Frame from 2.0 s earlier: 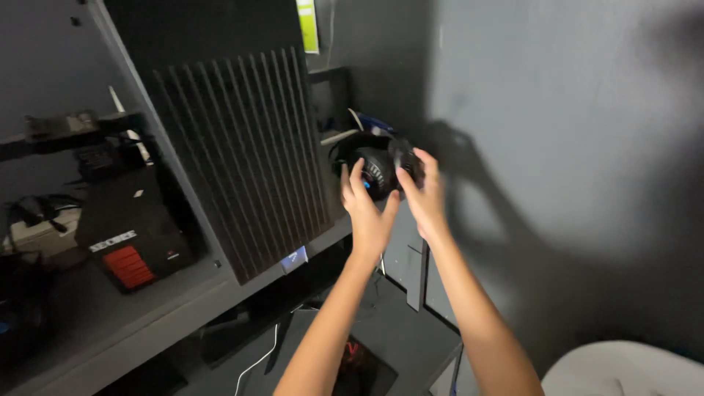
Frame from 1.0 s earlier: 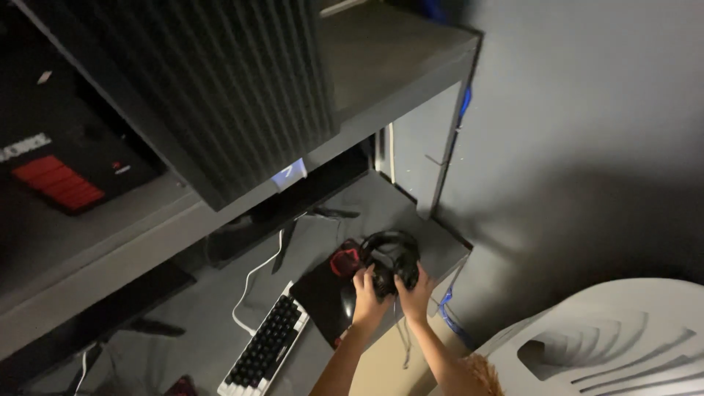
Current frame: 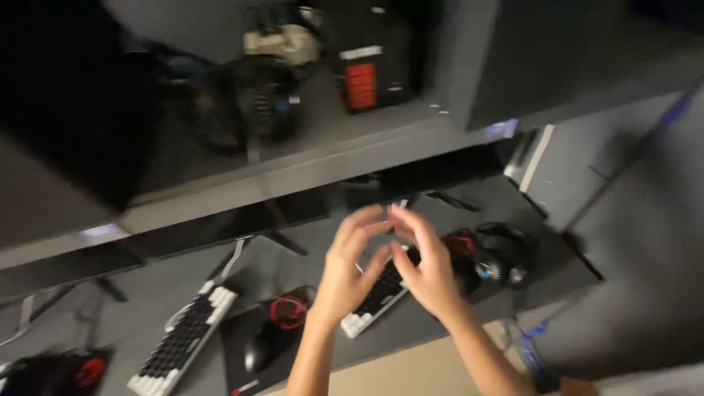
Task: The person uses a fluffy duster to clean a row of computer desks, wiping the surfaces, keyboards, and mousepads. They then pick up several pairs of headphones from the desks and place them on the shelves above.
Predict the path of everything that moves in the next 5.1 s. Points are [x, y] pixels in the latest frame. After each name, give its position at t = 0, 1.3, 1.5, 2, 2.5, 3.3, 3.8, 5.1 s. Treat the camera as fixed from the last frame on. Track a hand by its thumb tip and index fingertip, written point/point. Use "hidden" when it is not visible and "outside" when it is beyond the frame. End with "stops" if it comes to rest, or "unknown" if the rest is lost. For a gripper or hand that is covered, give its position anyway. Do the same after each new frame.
black headset with microphone: [244, 105] [291, 255] [304, 309] [302, 315] [292, 312] stops
black headset with microphone: hidden outside outside outside outside outside outside [116, 370]
left hand: [387, 250]/[386, 223] [280, 337]/[193, 308] [303, 369]/[251, 336] [304, 350]/[275, 323] [226, 361]/[218, 340] outside outside outside/[54, 390]
right hand: [392, 243]/[397, 208] [284, 330]/[308, 308] [306, 365]/[326, 340] [313, 344]/[318, 316] [221, 362]/[206, 337] outside outside outside/[81, 371]

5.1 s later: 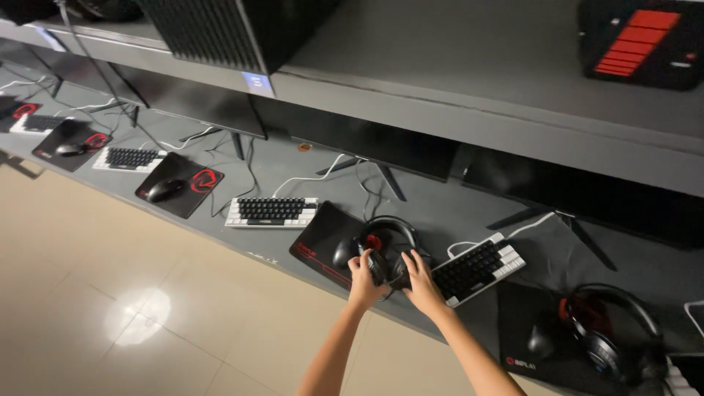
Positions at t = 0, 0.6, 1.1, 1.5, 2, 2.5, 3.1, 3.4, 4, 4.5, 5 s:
black headset with microphone: [101, 9] [101, 9] [101, 9] [101, 9] outside outside [170, 183] [210, 192] [206, 185] [210, 193] [210, 193]
left hand: [384, 286]/[369, 249] [315, 255]/[309, 232] [181, 173]/[174, 154] [63, 53]/[44, 30] outside [2, 45]/outside [137, 207]/[118, 181] [185, 207]/[168, 188] [163, 198]/[157, 179] [42, 148]/[38, 133] outside
right hand: [402, 289]/[404, 251] [327, 271]/[313, 239] [192, 187]/[183, 156] [81, 62]/[54, 17] outside outside [125, 201]/[127, 172] [174, 201]/[180, 175] [153, 181]/[148, 158] [33, 146]/[27, 126] outside

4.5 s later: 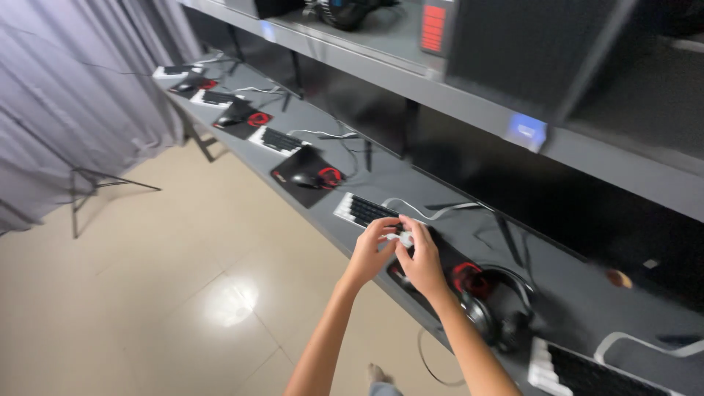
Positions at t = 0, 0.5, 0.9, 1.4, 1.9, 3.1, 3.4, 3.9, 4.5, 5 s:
black headset with microphone: [343, 11] [343, 11] [343, 11] outside [283, 106] [327, 173] [328, 169] [328, 169] [328, 169] hidden
black headset with microphone: hidden outside outside outside outside outside outside outside outside [172, 28]
left hand: [395, 242]/[396, 220] [317, 75]/[314, 54] [312, 5]/outside [306, 16]/outside [240, 127]/[234, 77] [297, 173]/[301, 157] [250, 133]/[258, 121] [181, 11]/[181, 4] outside [151, 40]/[145, 10]
right hand: [398, 244]/[401, 217] [321, 80]/[320, 44] [317, 35]/outside [309, 29]/outside [263, 137]/[252, 108] [310, 168]/[309, 147] [250, 133]/[255, 116] [178, 15]/outside outside [174, 56]/[152, 28]

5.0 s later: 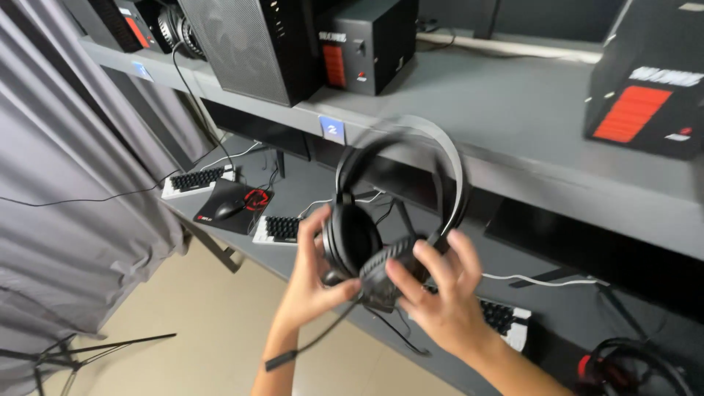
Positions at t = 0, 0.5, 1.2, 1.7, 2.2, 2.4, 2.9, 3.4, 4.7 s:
black headset with microphone: [387, 229] [377, 268] [382, 264] [382, 264] [382, 264] [382, 264] [382, 264] [382, 264] hidden
black headset with microphone: [181, 30] [181, 30] [181, 30] [181, 30] [181, 30] [188, 26] [132, 32] [188, 169] [197, 180]
left hand: [359, 281]/[323, 206] [374, 301]/[351, 262] [337, 280]/[335, 257] [228, 204]/[229, 187] [167, 52]/[145, 24] [180, 39]/[156, 9] [139, 74]/[104, 25] [186, 202]/[176, 169] [154, 240]/[156, 230]
right hand: [401, 293]/[387, 269] [386, 309]/[393, 269] [355, 266]/[352, 239] [228, 207]/[221, 179] [171, 63]/[159, 19] [184, 52]/[194, 3] [141, 77]/[127, 22] [192, 205]/[192, 172] [164, 226]/[163, 207]

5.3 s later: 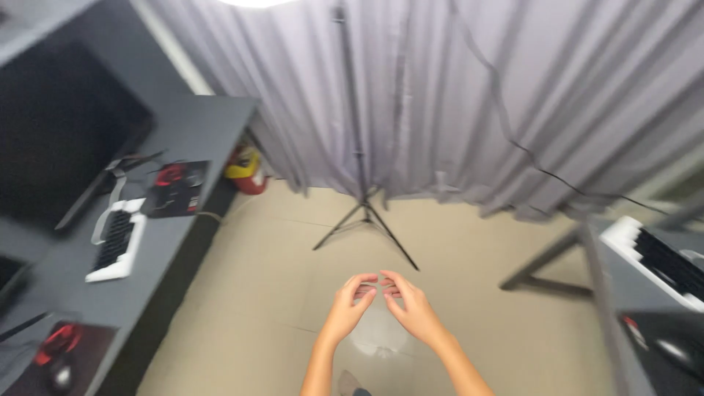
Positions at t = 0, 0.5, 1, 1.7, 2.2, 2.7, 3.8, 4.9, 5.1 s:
black headset with microphone: hidden outside outside outside outside outside [100, 112] [144, 195] [134, 187]
left hand: [373, 292]/[375, 278] [187, 237]/[184, 224] [69, 103]/[55, 89] outside outside outside [117, 141]/[78, 126] [153, 217]/[148, 216] [131, 220]/[132, 218]
right hand: [386, 296]/[383, 272] [193, 241]/[179, 219] [66, 109]/[44, 84] outside [6, 5]/outside [14, 7]/[28, 9] [147, 138]/[149, 148] [169, 221]/[172, 212] [135, 218]/[131, 202]

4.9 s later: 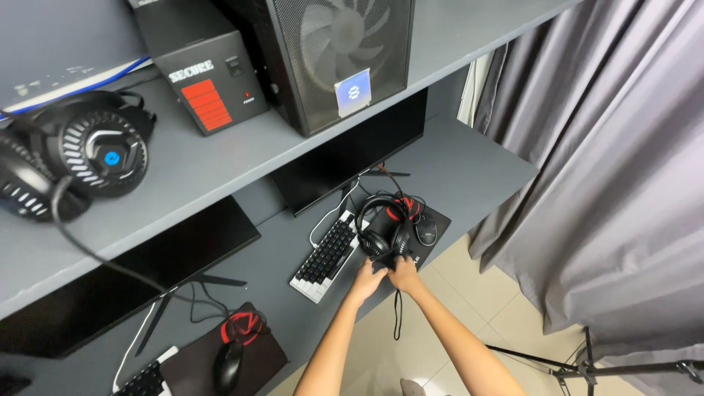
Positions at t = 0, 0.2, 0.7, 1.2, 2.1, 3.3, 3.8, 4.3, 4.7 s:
black headset with microphone: [77, 154] [77, 154] [77, 154] [62, 119] [228, 363] [235, 327] [235, 327] [235, 327] hidden
left hand: [386, 269]/[377, 255] [373, 269]/[370, 260] [170, 274]/[160, 243] [30, 160]/outside outside outside outside unknown
right hand: [389, 269]/[395, 257] [377, 269]/[382, 247] [214, 259]/[193, 213] [39, 153]/[78, 70] outside/[250, 358] outside outside unknown

